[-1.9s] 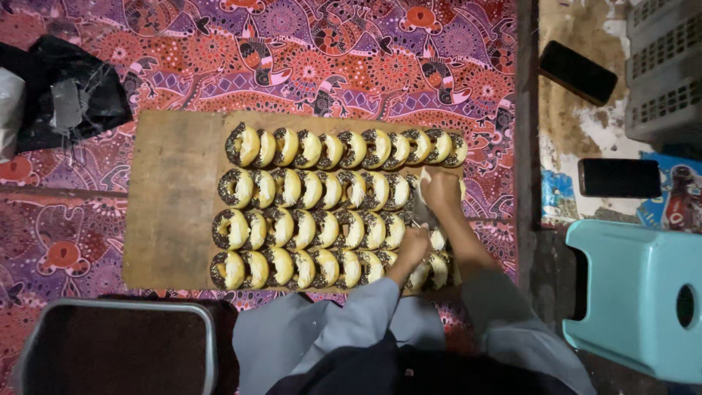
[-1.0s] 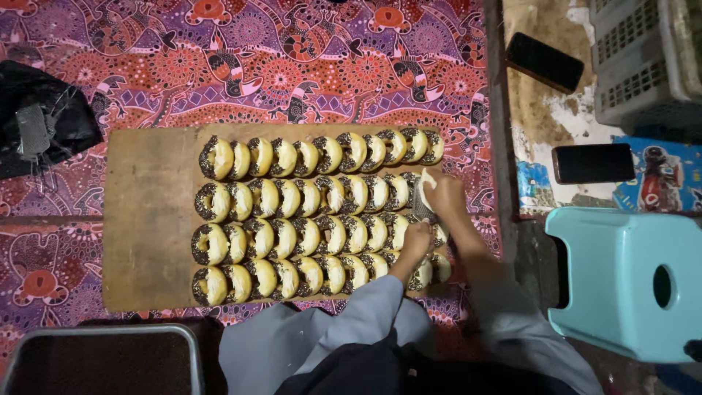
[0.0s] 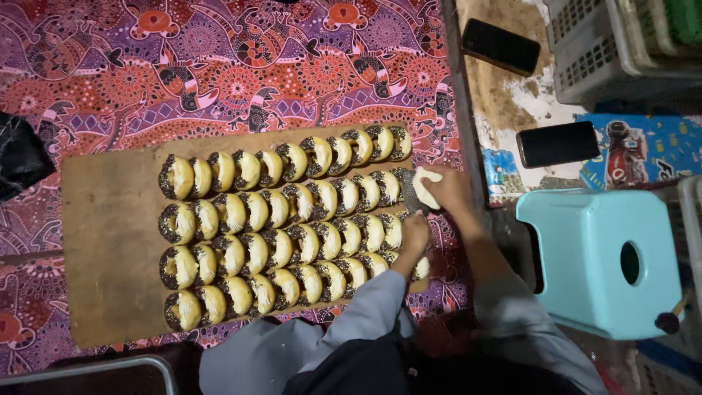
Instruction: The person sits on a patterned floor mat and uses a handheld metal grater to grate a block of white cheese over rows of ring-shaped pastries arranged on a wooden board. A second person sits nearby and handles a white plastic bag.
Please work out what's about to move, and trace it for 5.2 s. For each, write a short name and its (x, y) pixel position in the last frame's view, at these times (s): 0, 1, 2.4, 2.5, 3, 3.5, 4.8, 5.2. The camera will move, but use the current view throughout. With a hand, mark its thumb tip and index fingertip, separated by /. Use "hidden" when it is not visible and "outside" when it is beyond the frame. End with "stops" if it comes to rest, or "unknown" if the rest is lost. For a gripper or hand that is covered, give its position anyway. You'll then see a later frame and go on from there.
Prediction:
handheld metal grater: (414, 192) (417, 250) (173, 195) (174, 193) (177, 198) (197, 216) (211, 191) (215, 195)
block of white cheese: (426, 188) (451, 187) (179, 199) (167, 194) (173, 177) (187, 176) (202, 178) (220, 170)
left hand: (421, 212)/(427, 230) (422, 278)/(426, 296) (188, 215)/(199, 229) (191, 210)/(201, 225) (196, 214)/(205, 230) (211, 240)/(218, 254) (229, 208)/(236, 223) (236, 216)/(239, 229)
right hand: (423, 179)/(427, 167) (458, 178)/(456, 171) (176, 202)/(180, 180) (165, 195)/(166, 175) (172, 177)/(173, 164) (182, 174)/(186, 156) (199, 175)/(202, 159) (218, 168)/(220, 157)

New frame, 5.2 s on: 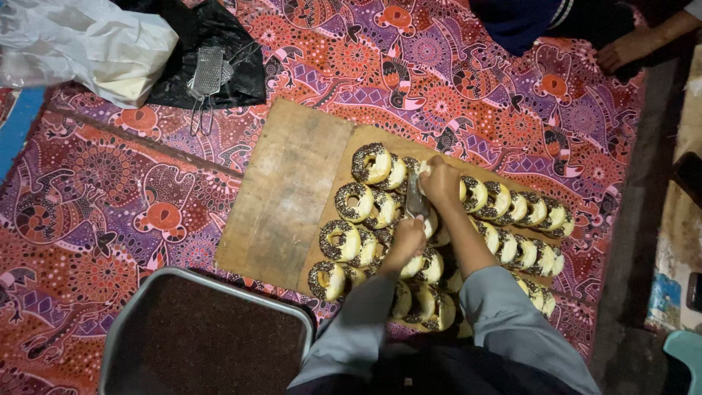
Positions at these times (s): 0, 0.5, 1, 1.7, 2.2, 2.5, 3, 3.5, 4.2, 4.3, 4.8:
handheld metal grater: (415, 193) (441, 206) (437, 209) (455, 199) (456, 234) (463, 226) (470, 214) (481, 240) (489, 220) (488, 228) (516, 230)
block of white cheese: (424, 173) (459, 187) (444, 184) (470, 195) (460, 188) (490, 199) (482, 197) (502, 204) (501, 206) (499, 206) (549, 224)
left hand: (421, 219)/(423, 233) (442, 230)/(442, 249) (441, 230)/(439, 248) (458, 221)/(458, 235) (455, 256)/(454, 275) (461, 248)/(460, 268) (474, 234)/(469, 247) (477, 264)/(473, 283) (489, 239)/(489, 252) (486, 249)/(488, 263) (512, 253)/(512, 270)
right hand: (426, 171)/(431, 163) (461, 182)/(469, 172) (444, 179)/(447, 172) (472, 190)/(479, 179) (463, 185)/(466, 177) (493, 192)/(501, 185) (484, 192)/(488, 185) (506, 198)/(512, 191) (502, 201)/(506, 193) (502, 201)/(504, 195) (552, 216)/(557, 209)

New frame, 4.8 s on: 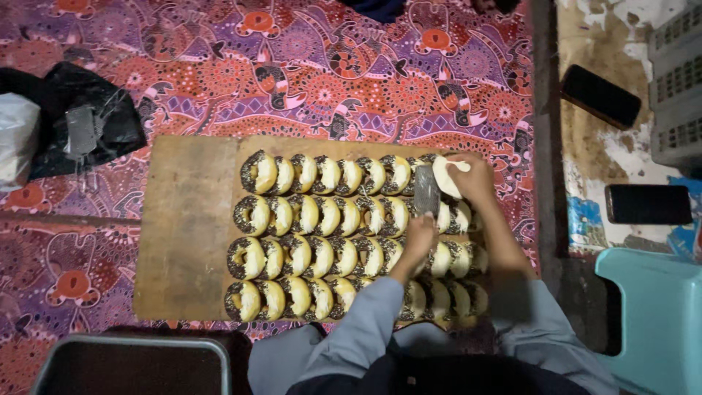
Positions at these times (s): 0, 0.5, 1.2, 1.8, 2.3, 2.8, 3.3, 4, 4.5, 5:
handheld metal grater: (426, 191) (420, 194) (439, 186) (449, 213) (457, 181) (459, 181) (477, 203) (473, 179) (481, 250) (490, 268)
block of white cheese: (448, 176) (420, 171) (463, 174) (448, 173) (478, 171) (465, 167) (488, 167) (479, 168) (508, 185) (529, 310)
left hand: (430, 215)/(434, 231) (426, 214)/(429, 230) (442, 209)/(447, 225) (451, 236)/(452, 249) (458, 204)/(459, 220) (463, 201)/(462, 215) (477, 225)/(477, 240) (478, 202)/(477, 209) (482, 277)/(483, 293) (479, 303)/(481, 315)
right hand: (448, 166)/(450, 158) (421, 164)/(420, 158) (465, 163)/(466, 155) (446, 165)/(445, 159) (479, 160)/(480, 153) (468, 156)/(468, 151) (493, 154)/(492, 152) (480, 155)/(482, 153) (517, 174)/(516, 172) (539, 318)/(540, 302)

